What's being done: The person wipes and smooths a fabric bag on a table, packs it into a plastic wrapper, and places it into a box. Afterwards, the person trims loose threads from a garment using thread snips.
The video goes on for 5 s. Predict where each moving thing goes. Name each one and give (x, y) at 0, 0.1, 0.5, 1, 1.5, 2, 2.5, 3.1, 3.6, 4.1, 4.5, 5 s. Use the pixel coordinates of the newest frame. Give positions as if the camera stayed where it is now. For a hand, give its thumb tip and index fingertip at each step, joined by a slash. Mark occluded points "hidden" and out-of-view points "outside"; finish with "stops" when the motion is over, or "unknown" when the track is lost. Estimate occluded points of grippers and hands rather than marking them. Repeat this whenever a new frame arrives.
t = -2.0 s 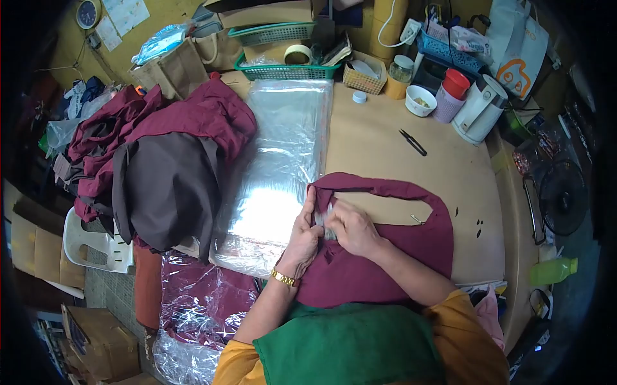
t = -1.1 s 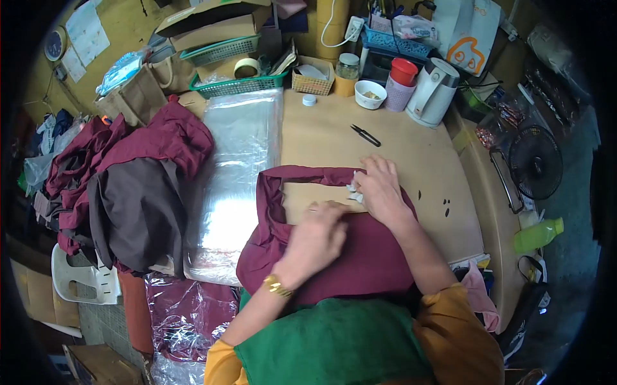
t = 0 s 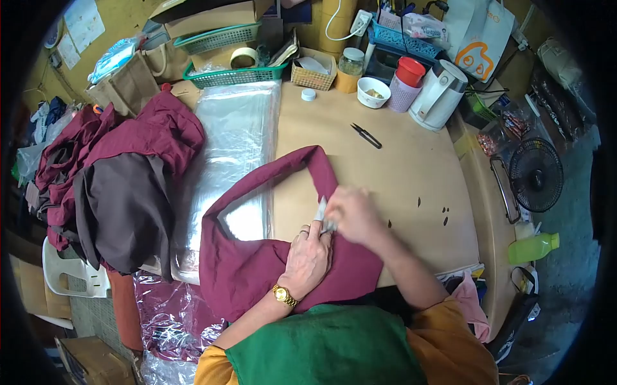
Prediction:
maroon fabric shoulder bag: (284, 265) (282, 266) (280, 266) (279, 264) (276, 264) (296, 271) (298, 270) (304, 256) (316, 250) (319, 259) (316, 230) (312, 257)
small white wiping cloth: (325, 216) (322, 214) (323, 204) (334, 167) (309, 208) (338, 123) stops
left hand: (326, 242)/(327, 225) (327, 243)/(327, 226) (327, 246)/(325, 225) (327, 244)/(324, 222) (326, 246)/(324, 223) (320, 220)/(321, 204) (330, 220)/(334, 214) (260, 168)/(255, 161) (241, 169)/(233, 158) (220, 225)/(216, 231) (206, 184)/(209, 157) (218, 215)/(211, 203)
right hand: (332, 212)/(332, 213) (329, 209)/(330, 211) (332, 200)/(333, 201) (339, 165)/(340, 167) (318, 199)/(318, 201) (337, 185)/(341, 181) (327, 269)/(329, 242) (354, 267)/(353, 238) (379, 176)/(386, 166) (411, 205)/(411, 206) (413, 173)/(416, 167) (294, 196)/(301, 195)

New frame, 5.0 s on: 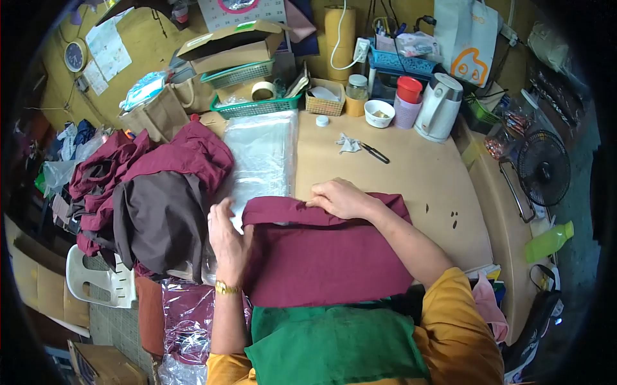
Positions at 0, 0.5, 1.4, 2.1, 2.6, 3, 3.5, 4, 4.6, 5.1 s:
maroon fabric shoulder bag: (326, 255) (328, 258) (326, 254) (329, 236) (332, 219) (330, 219) (337, 223) (335, 236) (325, 236) (329, 237)
left hand: (246, 220)/(241, 208) (264, 207)/(292, 208) (260, 193)/(276, 187) (272, 287)/(285, 265) (255, 260)/(257, 259) (260, 262)/(261, 258) (322, 256)/(310, 226) (305, 211)/(291, 190) (295, 225)/(291, 200) (280, 290)/(284, 260)
right hand: (309, 204)/(316, 204) (322, 192)/(330, 193) (376, 146)/(377, 136) (398, 256)/(399, 245) (409, 220)/(408, 217) (408, 236)/(407, 231) (361, 249)/(367, 220) (371, 180)/(375, 180) (354, 249)/(360, 218) (419, 231)/(420, 228)

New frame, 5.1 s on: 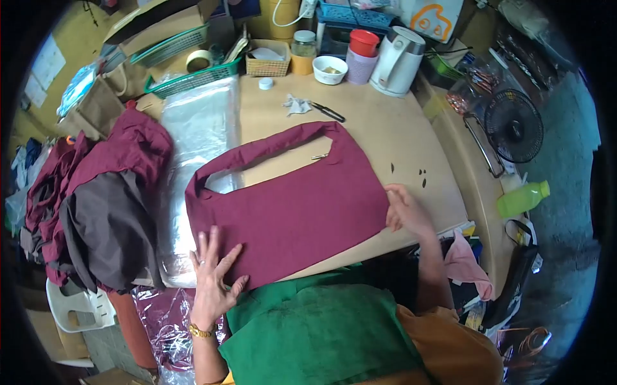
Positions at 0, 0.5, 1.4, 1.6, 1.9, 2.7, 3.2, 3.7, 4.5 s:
maroon fabric shoulder bag: (287, 214) (258, 210) (264, 212) (263, 209) (266, 216) (322, 196) (317, 197) (319, 190) (319, 190)
left hand: (245, 282)/(241, 248) (328, 224)/(332, 197) (359, 246)/(360, 217) (361, 246)/(360, 215) (363, 250)/(360, 213) (253, 253)/(257, 270) (265, 266)/(262, 271) (181, 236)/(177, 238) (182, 206)/(176, 199)
right hand: (387, 195)/(388, 191) (349, 214)/(343, 198) (327, 185)/(332, 154) (316, 168)/(334, 134) (316, 174)/(331, 145) (251, 222)/(246, 207) (241, 246)/(225, 202) (200, 255)/(191, 232) (198, 284)/(193, 277)

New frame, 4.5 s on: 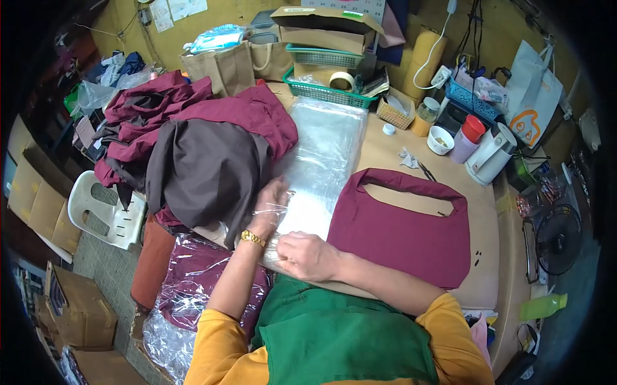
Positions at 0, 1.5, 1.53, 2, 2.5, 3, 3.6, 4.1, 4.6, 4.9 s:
clear plastic wrapper: (310, 183) (305, 184) (305, 185) (297, 195) (167, 282) (302, 250) (372, 254) (368, 264) (368, 273) (376, 277)
left hand: (290, 192)/(285, 183) (252, 213)/(258, 208) (252, 214)/(258, 210) (251, 230)/(250, 236) (61, 318)/(62, 315) (378, 277)/(377, 267) (375, 227)/(365, 227) (375, 225)/(377, 218) (381, 237)/(382, 224) (395, 265)/(398, 247)
right hand: (281, 260)/(282, 252) (275, 225)/(265, 204) (276, 225)/(265, 205) (265, 236)/(262, 226) (252, 224)/(255, 225) (361, 241)/(354, 244) (407, 230)/(404, 235) (406, 232)/(408, 235) (417, 227)/(418, 226) (429, 219)/(426, 224)

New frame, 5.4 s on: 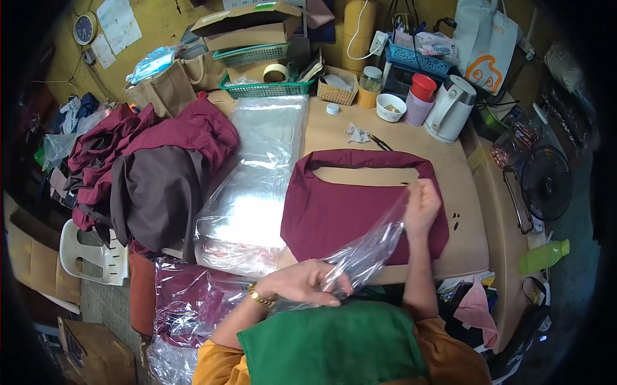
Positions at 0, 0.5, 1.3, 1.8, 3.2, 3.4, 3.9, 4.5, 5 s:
maroon fabric shoulder bag: (362, 210) (362, 210) (362, 210) (362, 210) (362, 210) (366, 216) (365, 211) (382, 229) (357, 232)
clear plastic wrapper: (357, 255) (332, 255) (308, 248) (330, 251) (275, 179) (261, 156) (287, 158) (312, 165) (265, 183)
left hand: (337, 297)/(347, 279) (258, 254)/(267, 249) (229, 214)/(236, 220) (257, 253)/(267, 244) (179, 194)/(181, 169) (293, 219)/(281, 183) (349, 222)/(333, 191) (359, 259)/(361, 219) (228, 217)/(229, 198)
right hand: (416, 181)/(411, 187) (424, 215)/(424, 218) (397, 243)/(401, 253) (416, 210)/(410, 224) (416, 205)/(412, 175) (368, 246)/(367, 212) (366, 243)/(365, 222) (403, 231)/(397, 223) (338, 215)/(332, 199)

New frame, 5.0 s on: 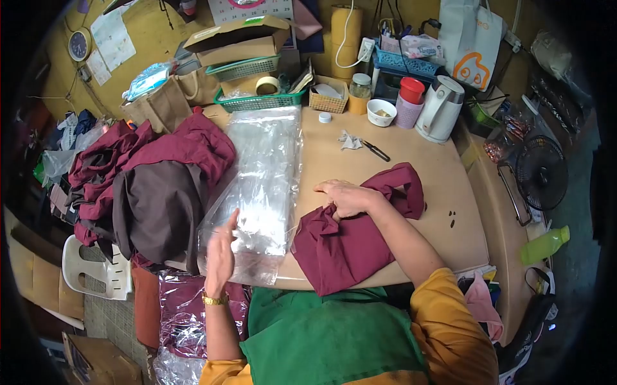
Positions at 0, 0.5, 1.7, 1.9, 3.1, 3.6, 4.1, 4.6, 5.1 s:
maroon fabric shoulder bag: (355, 236) (361, 249) (353, 174) (366, 178) (350, 194) (347, 199) (370, 232) (363, 232) (354, 227)
clear plastic wrapper: (262, 193) (267, 192) (361, 195) (364, 197) (352, 214) (347, 216) (373, 235) (368, 234) (362, 234)
left hand: (228, 227)/(228, 209) (278, 196)/(252, 164) (330, 240)/(321, 233) (332, 246)/(325, 229) (306, 266)/(309, 252) (277, 200)/(265, 191) (312, 272)/(307, 265) (295, 274)/(289, 269) (424, 223)/(417, 178)
right hand: (335, 220)/(328, 205) (344, 234)/(340, 225) (368, 160)/(373, 144) (390, 152)/(395, 138) (309, 231)/(300, 196) (290, 234)/(274, 207) (345, 216)/(345, 189) (326, 210)/(330, 177) (311, 208)/(314, 176)

